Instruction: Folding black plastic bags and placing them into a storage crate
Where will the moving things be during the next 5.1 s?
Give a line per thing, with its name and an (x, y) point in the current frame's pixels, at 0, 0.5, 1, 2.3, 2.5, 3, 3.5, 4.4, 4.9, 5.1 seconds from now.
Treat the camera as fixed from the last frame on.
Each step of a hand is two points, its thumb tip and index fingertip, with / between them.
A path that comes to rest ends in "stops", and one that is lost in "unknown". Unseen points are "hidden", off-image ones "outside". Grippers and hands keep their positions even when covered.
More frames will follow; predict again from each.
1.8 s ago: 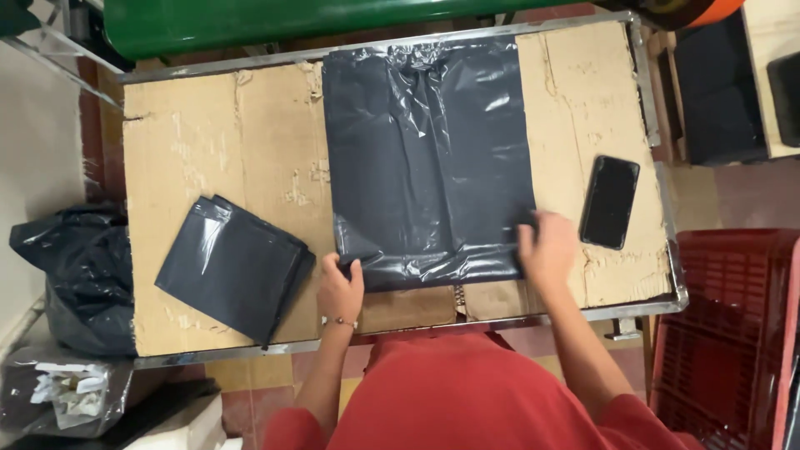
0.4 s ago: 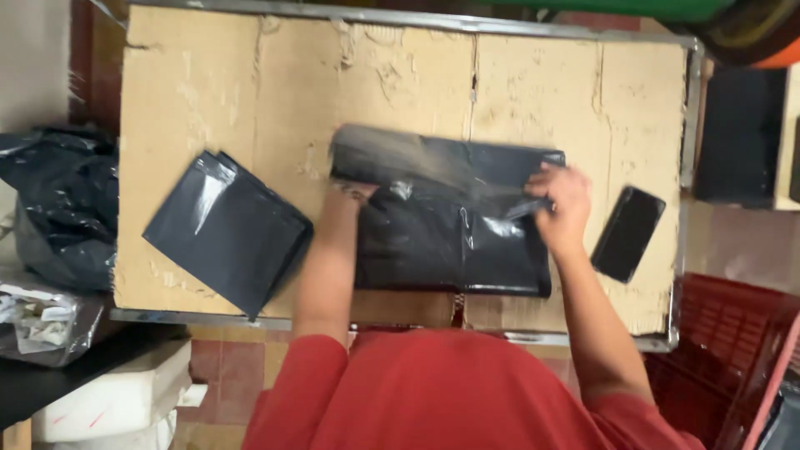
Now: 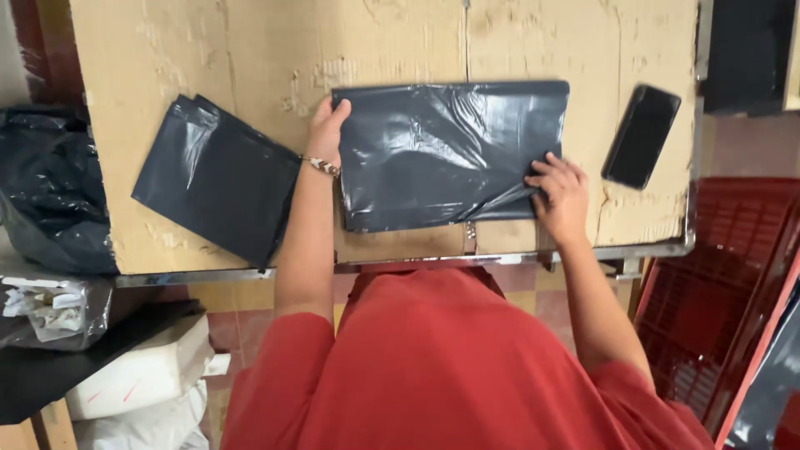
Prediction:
black plastic bag: (450, 155) (445, 153) (482, 187) (221, 169) (222, 170) (231, 181) (253, 184) (679, 297) outside (777, 445)
left hand: (342, 97)/(340, 89) (381, 221)/(386, 219) (463, 153)/(464, 185) (146, 152)/(119, 165) (157, 138)/(137, 143) (187, 128)/(173, 117) (214, 112)/(195, 90) (708, 284)/(747, 207) (746, 375)/(754, 368) (721, 366)/(723, 358)
right hand: (533, 196)/(526, 183) (426, 235)/(414, 198) (476, 256)/(474, 250) (291, 193)/(295, 167) (271, 195)/(276, 184) (258, 292)/(227, 271) (295, 197)/(294, 146) (677, 315)/(679, 305) outside outside

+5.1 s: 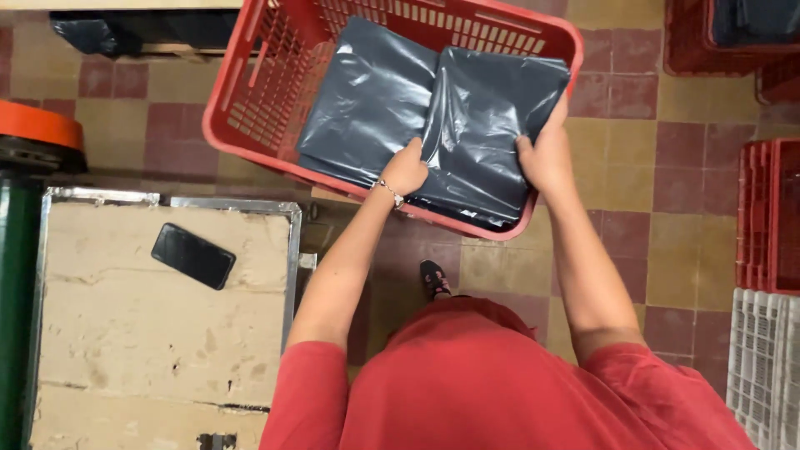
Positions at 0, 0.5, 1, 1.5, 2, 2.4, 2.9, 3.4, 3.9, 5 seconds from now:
black plastic bag: (490, 135) (482, 148) (492, 153) (494, 146) (491, 156) hidden hidden hidden hidden hidden
left hand: (423, 163)/(422, 153) (429, 168)/(429, 162) (472, 194)/(460, 191) (484, 227)/(461, 225) (417, 262)/(422, 254) (330, 393)/(328, 388) outside outside outside outside
right hand: (520, 136)/(565, 86) (505, 148)/(542, 84) (467, 167)/(456, 98) (452, 167)/(451, 99) (451, 158)/(452, 132) (289, 330)/(276, 318) (191, 420)/(167, 375) (190, 429)/(167, 380) stops

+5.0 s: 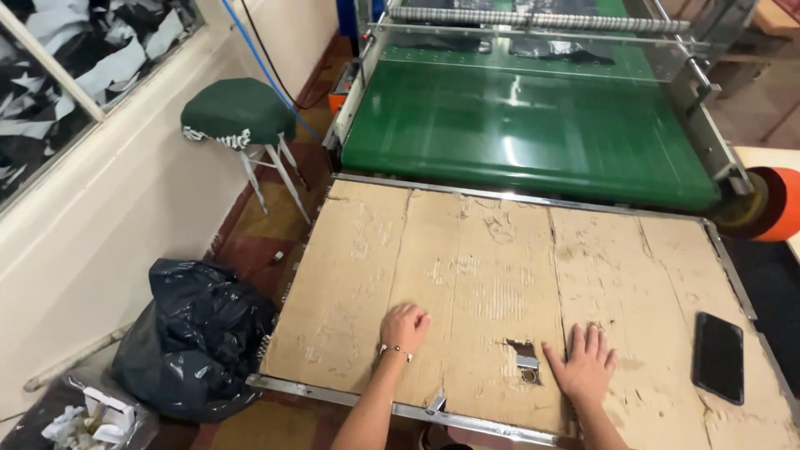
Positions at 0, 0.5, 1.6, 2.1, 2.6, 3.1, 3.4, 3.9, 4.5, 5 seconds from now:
black plastic bag: (440, 35) (440, 35) (440, 35) (440, 35) (409, 191) (398, 302) (396, 309) (397, 313) (394, 315) (403, 320)
black plastic bag: (559, 42) (559, 42) (559, 42) (559, 42) (589, 187) (559, 291) stops
left hand: (428, 316)/(420, 323) (427, 316)/(419, 324) (436, 228)/(435, 232) (421, 179)/(431, 187) (404, 218)/(394, 223) (375, 412)/(365, 407) (359, 355)/(358, 342) (374, 328)/(370, 334) (352, 343)/(351, 337) (328, 297)/(324, 301)
right hand: (545, 344)/(578, 325) (545, 344)/(580, 324) (586, 257)/(584, 256) (586, 200)/(566, 201) (603, 252)/(590, 257) (482, 333)/(485, 331) (455, 351)/(460, 319) (449, 359)/(447, 336) (471, 340)/(485, 335) (461, 339)/(477, 331)

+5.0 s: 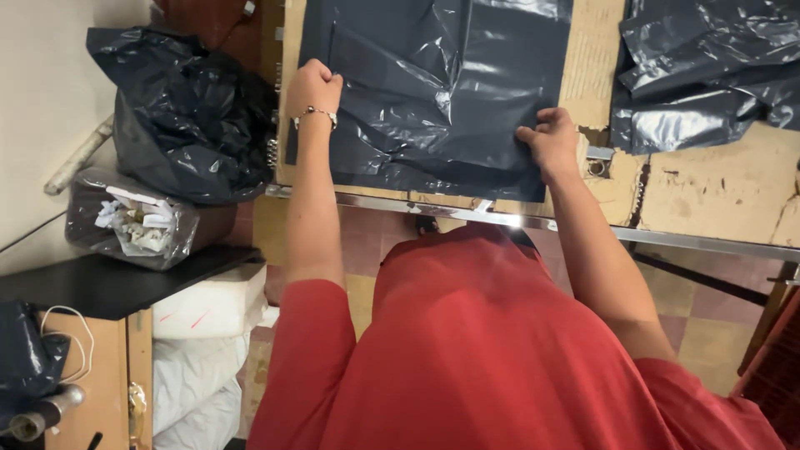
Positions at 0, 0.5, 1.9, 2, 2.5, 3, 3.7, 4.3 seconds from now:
black plastic bag: (431, 98) (427, 99) (432, 98) (435, 97) (438, 97) (433, 100) (412, 85) (433, 89)
left hand: (334, 78)/(330, 85) (343, 136)/(316, 131) (301, 92)/(298, 93) (305, 85)/(300, 83) (323, 93)/(319, 99) (324, 100)/(295, 89) (303, 56)/(300, 44) (335, 134)/(322, 130)
right hand: (517, 127)/(539, 116) (548, 138)/(559, 115) (529, 131)/(542, 117) (522, 135)/(536, 119) (503, 135)/(531, 112) (501, 150)/(511, 138) (417, 128)/(411, 119) (511, 126)/(541, 116)

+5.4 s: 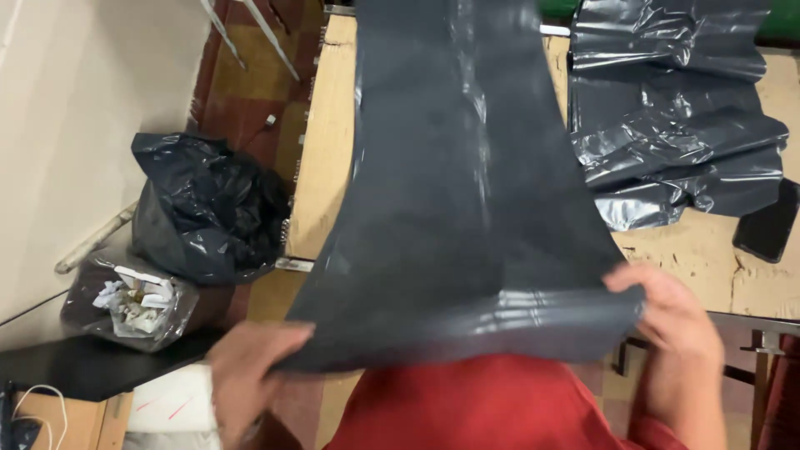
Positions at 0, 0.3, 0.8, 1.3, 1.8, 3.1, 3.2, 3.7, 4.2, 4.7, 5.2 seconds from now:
black plastic bag: (460, 206) (446, 183) (438, 144) (441, 151) (439, 165) (450, 209) (457, 207) (405, 204) (396, 198) stops
black plastic bag: (675, 115) (675, 115) (675, 115) (675, 115) (675, 115) (675, 115) (675, 115) (615, 128) (594, 109) (592, 153) (578, 177)
left hand: (285, 359)/(313, 324) (312, 245)/(320, 239) (354, 75)/(349, 82) (357, 77)/(337, 80) (342, 110)/(386, 119) (401, 187)/(408, 198) (398, 185)/(393, 188) (448, 155)/(439, 136) (662, 263)/(648, 266) (647, 203)/(649, 194) (566, 147)/(562, 137)
right hand: (626, 300)/(612, 281) (617, 244)/(608, 231) (515, 81)/(512, 82) (484, 76)/(485, 37) (502, 133)/(497, 128) (476, 250)/(470, 257) (487, 243)/(483, 254) (720, 187)/(733, 179) (770, 126)/(779, 103) (780, 152)/outside (691, 238)/(718, 217)

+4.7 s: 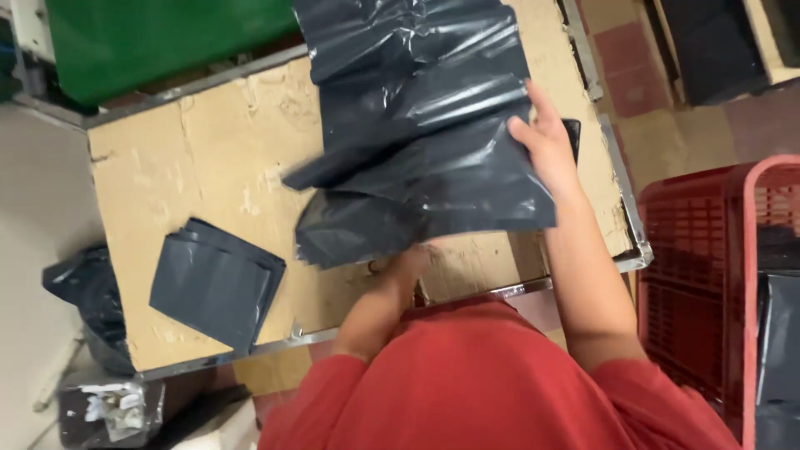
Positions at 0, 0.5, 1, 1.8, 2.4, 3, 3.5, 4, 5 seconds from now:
black plastic bag: (422, 138) (415, 172) (420, 175) (422, 175) (410, 168) (389, 380) (398, 159) (412, 133) (419, 187)
left hand: (461, 187)/(460, 177) (330, 187)/(321, 180) (423, 265)/(426, 251) (427, 237)/(425, 231) (433, 288)/(421, 251) outside (237, 114)/(277, 109) (333, 123)/(299, 109) (285, 139)/(316, 152)
right hand: (505, 125)/(524, 85) (506, 210)/(525, 179) (522, 210)/(519, 196) (511, 217)/(517, 222) (498, 213)/(507, 175) (623, 405)/(602, 383) (476, 63)/(484, 52) (452, 42)/(484, 20) (500, 179)/(497, 175)

